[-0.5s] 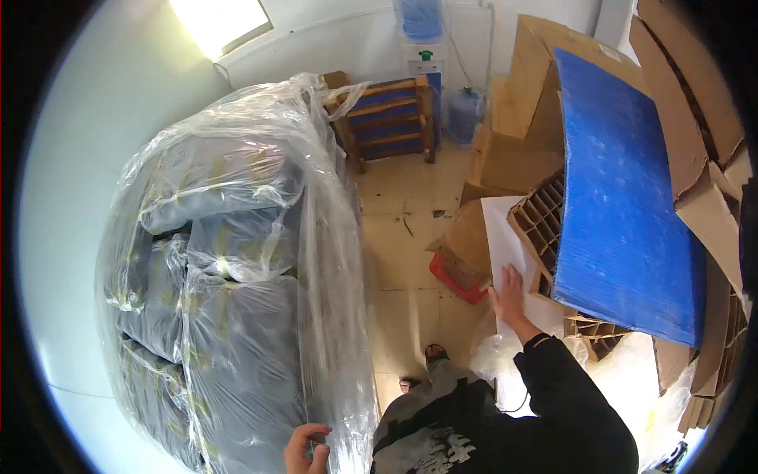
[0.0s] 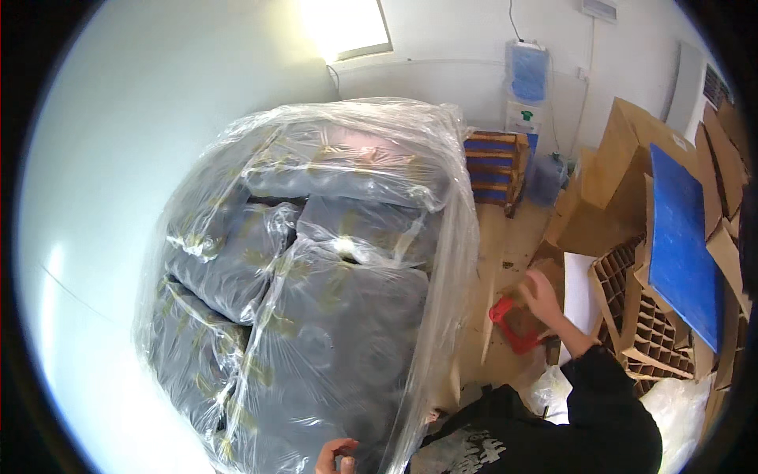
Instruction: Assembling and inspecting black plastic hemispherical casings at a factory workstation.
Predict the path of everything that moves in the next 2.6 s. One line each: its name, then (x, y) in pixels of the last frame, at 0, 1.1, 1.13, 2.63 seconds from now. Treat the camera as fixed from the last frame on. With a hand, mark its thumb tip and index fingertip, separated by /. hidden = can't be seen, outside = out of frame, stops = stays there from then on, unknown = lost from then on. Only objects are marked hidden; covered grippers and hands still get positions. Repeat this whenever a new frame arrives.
clear plastic bag of black casings: (347, 166) (328, 167) (328, 167) (335, 368)
left hand: (349, 451)/(352, 440) (350, 429)/(347, 419) (348, 433)/(345, 422) (313, 453)/(312, 440)
right hand: (523, 291)/(529, 273) (441, 197)/(409, 173) (441, 197)/(406, 172) (419, 448)/(404, 412)

